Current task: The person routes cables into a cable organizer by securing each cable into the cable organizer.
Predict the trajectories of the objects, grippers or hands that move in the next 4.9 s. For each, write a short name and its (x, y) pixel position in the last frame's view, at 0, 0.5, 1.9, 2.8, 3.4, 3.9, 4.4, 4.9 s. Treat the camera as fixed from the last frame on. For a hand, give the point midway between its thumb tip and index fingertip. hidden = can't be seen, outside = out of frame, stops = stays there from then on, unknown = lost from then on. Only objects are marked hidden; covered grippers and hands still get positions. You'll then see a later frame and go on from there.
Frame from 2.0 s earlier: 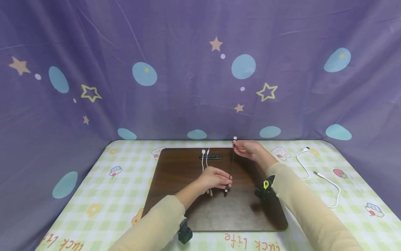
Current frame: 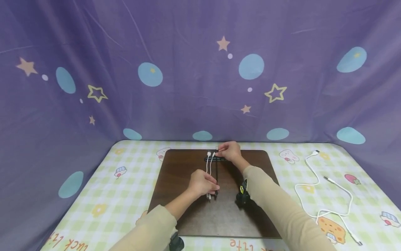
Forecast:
short white cable: (348, 212) (348, 212) (348, 212) (348, 212) (348, 212) (348, 212) (363, 219) (367, 224)
left hand: (214, 186) (214, 186) (223, 170) (234, 170) (242, 172) (250, 175) (258, 178) (265, 181)
right hand: (213, 152) (212, 151) (254, 148) (294, 152) (309, 155) (320, 169) (328, 180) (332, 184)

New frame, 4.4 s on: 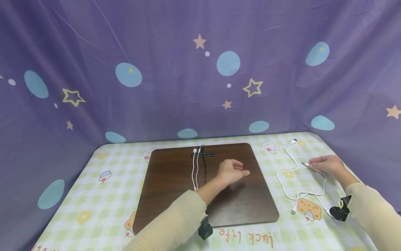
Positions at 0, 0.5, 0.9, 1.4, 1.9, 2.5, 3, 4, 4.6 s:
short white cable: (323, 192) (326, 195) (325, 194) (317, 190) (311, 184) (306, 179) (295, 175) (263, 174) (243, 173)
left hand: (242, 169) (248, 171) (254, 174) (258, 176) (269, 182) (283, 191) (281, 191) (256, 193) (240, 194)
right hand: (305, 165) (309, 169) (308, 166) (304, 159) (293, 152) (286, 148) (283, 142) (258, 138) (235, 136)

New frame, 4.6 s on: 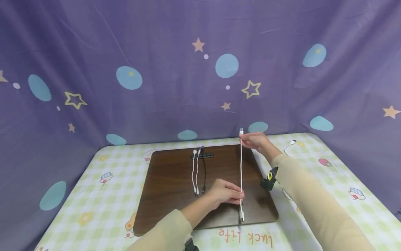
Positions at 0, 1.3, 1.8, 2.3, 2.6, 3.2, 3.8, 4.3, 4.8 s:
short white cable: (241, 174) (211, 179) (206, 178) (206, 177) (208, 175) (206, 175) (212, 183) stops
left hand: (239, 194) (211, 201) (207, 200) (208, 203) (210, 202) (206, 201) (206, 189) (207, 180) (212, 175)
right hand: (234, 137) (207, 145) (201, 148) (201, 150) (200, 149) (202, 148) (212, 146) (228, 145) (246, 144)

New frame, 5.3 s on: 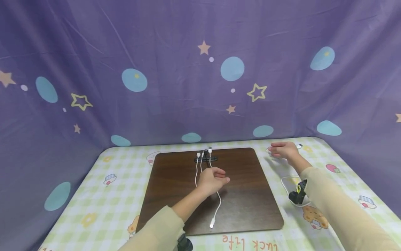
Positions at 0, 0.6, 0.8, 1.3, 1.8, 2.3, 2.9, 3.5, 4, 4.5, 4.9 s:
long white cable: (286, 189) (286, 189) (286, 189) (286, 189) (283, 185) (282, 183) (283, 182) (283, 183) (286, 183) (282, 183) (278, 181)
left hand: (223, 177) (231, 177) (233, 177) (237, 179) (238, 181) (240, 181) (245, 181) (248, 181) (249, 181) (250, 180) (253, 177)
right hand: (265, 147) (279, 146) (283, 146) (289, 146) (288, 150) (288, 151) (288, 152) (288, 153) (282, 153) (277, 150) (276, 147)

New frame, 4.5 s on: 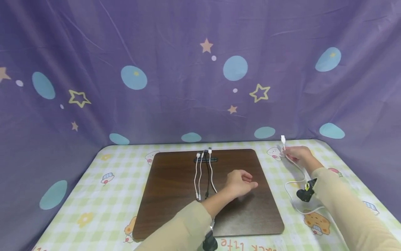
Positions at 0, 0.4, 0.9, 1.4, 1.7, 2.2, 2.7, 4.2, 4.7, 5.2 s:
long white cable: (288, 192) (283, 193) (281, 192) (278, 190) (275, 190) (269, 189) (261, 200) (230, 213) (227, 215) (226, 219)
left hand: (250, 182) (253, 180) (260, 180) (273, 182) (272, 181) (265, 180) (256, 194) (226, 207) (223, 210) (222, 213)
right hand: (278, 152) (277, 149) (273, 144) (272, 140) (269, 138) (263, 136) (254, 133) (216, 142) (210, 145) (212, 149)

